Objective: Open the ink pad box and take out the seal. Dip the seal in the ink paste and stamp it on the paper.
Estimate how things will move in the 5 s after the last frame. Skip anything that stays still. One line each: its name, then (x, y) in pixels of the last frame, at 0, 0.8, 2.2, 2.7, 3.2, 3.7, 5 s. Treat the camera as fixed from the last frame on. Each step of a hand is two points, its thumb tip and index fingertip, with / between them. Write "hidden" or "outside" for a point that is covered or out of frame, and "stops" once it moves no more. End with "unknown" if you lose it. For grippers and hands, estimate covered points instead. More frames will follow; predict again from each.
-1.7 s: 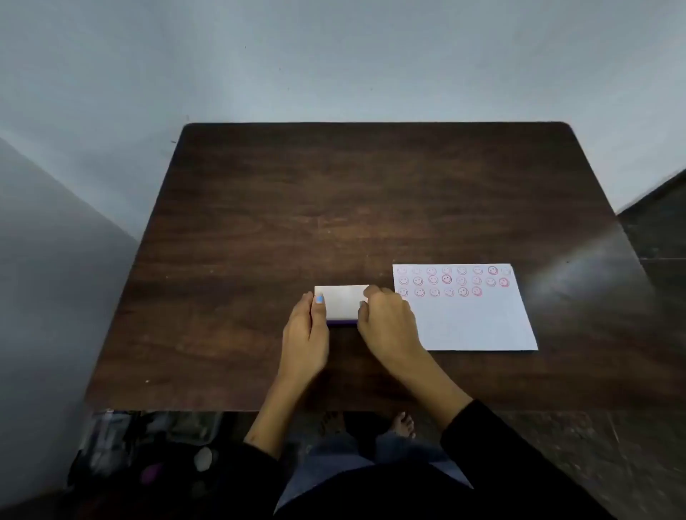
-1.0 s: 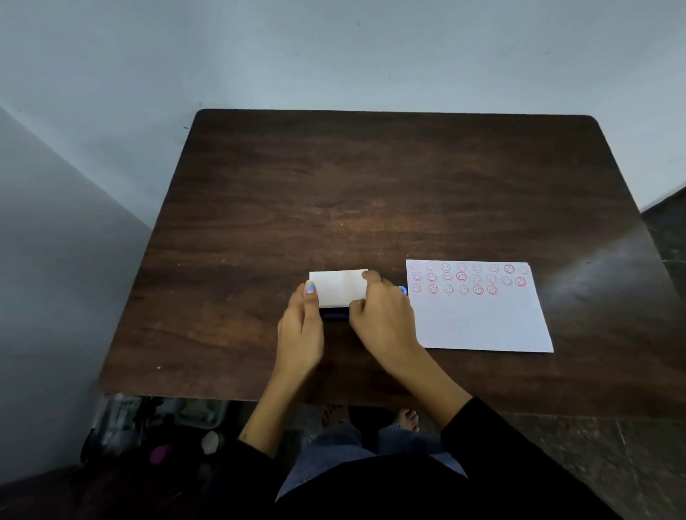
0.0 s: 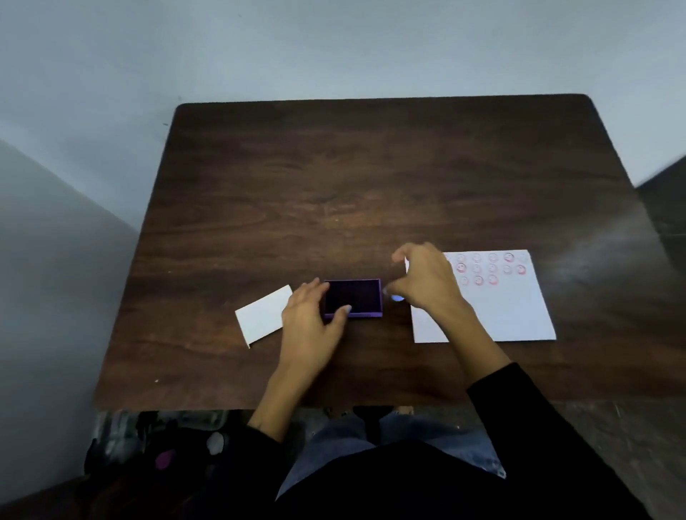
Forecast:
small blue stamp: hidden (400, 290) (418, 243) (382, 263) (349, 291) (347, 297) (346, 296)
round blue stamp cap: (397, 297) (395, 299) (399, 327) stops
left hand: (345, 306)/(325, 283) (404, 302)/(387, 284) (398, 325)/(345, 276) (349, 322)/(321, 267) (345, 322)/(329, 271) stops
right hand: (389, 288)/(395, 259) (403, 285)/(399, 281) (426, 242)/(411, 233) (388, 256)/(381, 252) (350, 292)/(347, 275) (348, 301)/(346, 284) (345, 300)/(347, 291)

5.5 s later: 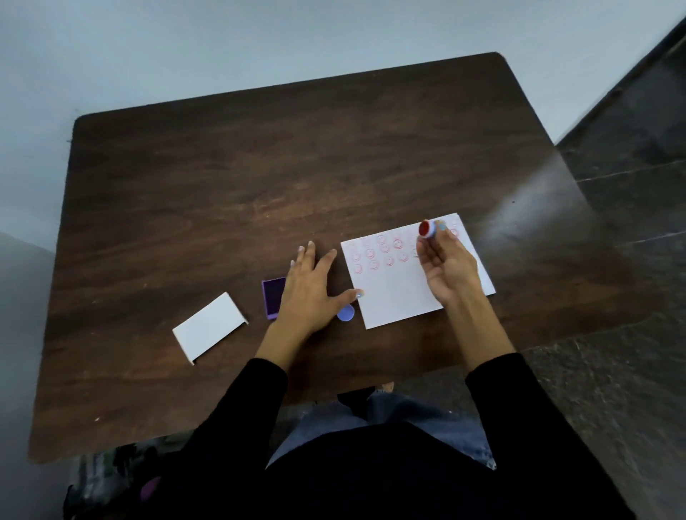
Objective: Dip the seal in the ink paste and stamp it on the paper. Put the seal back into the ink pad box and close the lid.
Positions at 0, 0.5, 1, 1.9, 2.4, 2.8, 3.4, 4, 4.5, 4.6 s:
small blue stamp: (431, 228) (462, 237) (455, 244) (448, 247) (447, 247) (449, 246) (522, 193) (486, 173) (331, 189) (320, 203)
round blue stamp cap: (345, 313) (345, 313) (345, 313) (345, 313) (345, 313) (345, 313) (345, 313) (336, 292) (303, 232) (304, 236)
left hand: (358, 289)/(331, 244) (364, 289)/(341, 236) (364, 290)/(343, 241) (364, 291)/(342, 243) (364, 291)/(342, 242) (364, 291)/(343, 241) (360, 305)/(337, 283) (342, 300)/(333, 289) (310, 238)/(299, 219) (310, 244)/(300, 225)
right hand: (433, 226)/(428, 225) (469, 231)/(459, 235) (453, 245)/(464, 234) (438, 246)/(453, 235) (437, 244)/(451, 235) (437, 244)/(448, 237) (516, 185)/(520, 192) (480, 163)/(489, 167) (327, 190)/(330, 179) (314, 203)/(318, 190)

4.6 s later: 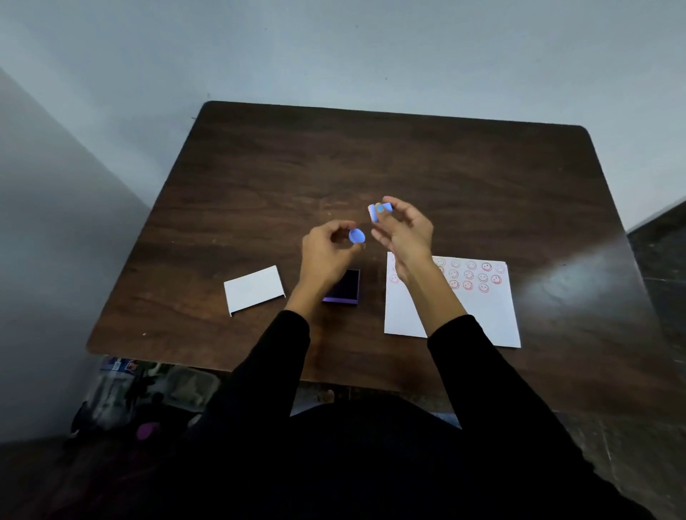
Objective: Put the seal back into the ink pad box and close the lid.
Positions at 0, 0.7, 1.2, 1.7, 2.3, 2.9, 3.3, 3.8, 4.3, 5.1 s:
white ink pad lid: (254, 289) (254, 289) (254, 289) (254, 289) (254, 289) (254, 289) (251, 290) (255, 283) (332, 273) (333, 282)
small blue stamp: (379, 211) (371, 232) (369, 233) (370, 230) (373, 275) stops
round blue stamp cap: (357, 236) (360, 238) (361, 237) (361, 236) (371, 281) (376, 283) (376, 283) (376, 283) hidden hidden
left hand: (361, 243)/(356, 226) (368, 248)/(358, 231) (367, 247)/(355, 230) (368, 244)/(359, 230) (338, 248)/(335, 233) (314, 243)/(309, 233) (237, 257)/(215, 270) (231, 257)/(224, 277) (300, 260)/(287, 259) (298, 283)/(291, 267)
right hand: (374, 209)/(381, 200) (366, 230)/(368, 221) (368, 235)/(366, 225) (367, 235)/(366, 226) (376, 282)/(370, 272) (378, 257)/(367, 232) (279, 295)/(287, 260) (268, 299)/(280, 260) (343, 280)/(353, 262) (349, 290)/(356, 272)

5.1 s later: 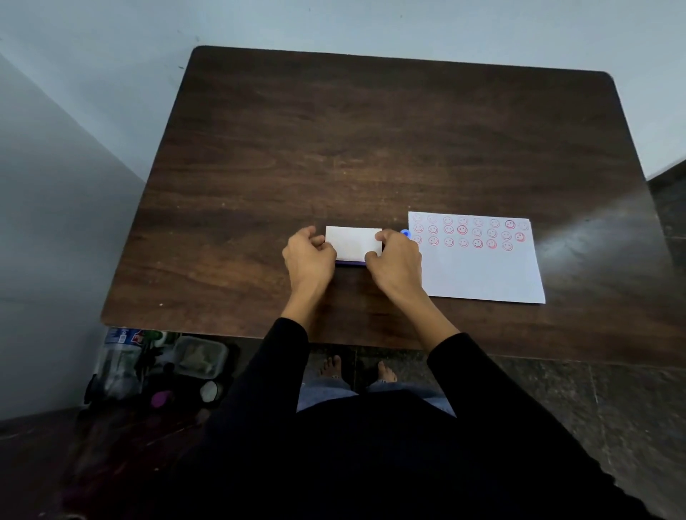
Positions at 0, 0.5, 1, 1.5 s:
left hand: (321, 246)/(310, 229) (331, 256)/(323, 232) (338, 258)/(322, 231) (341, 262)/(330, 233)
right hand: (375, 251)/(380, 233) (371, 259)/(380, 233) (372, 258)/(379, 242) (401, 237)/(403, 208)

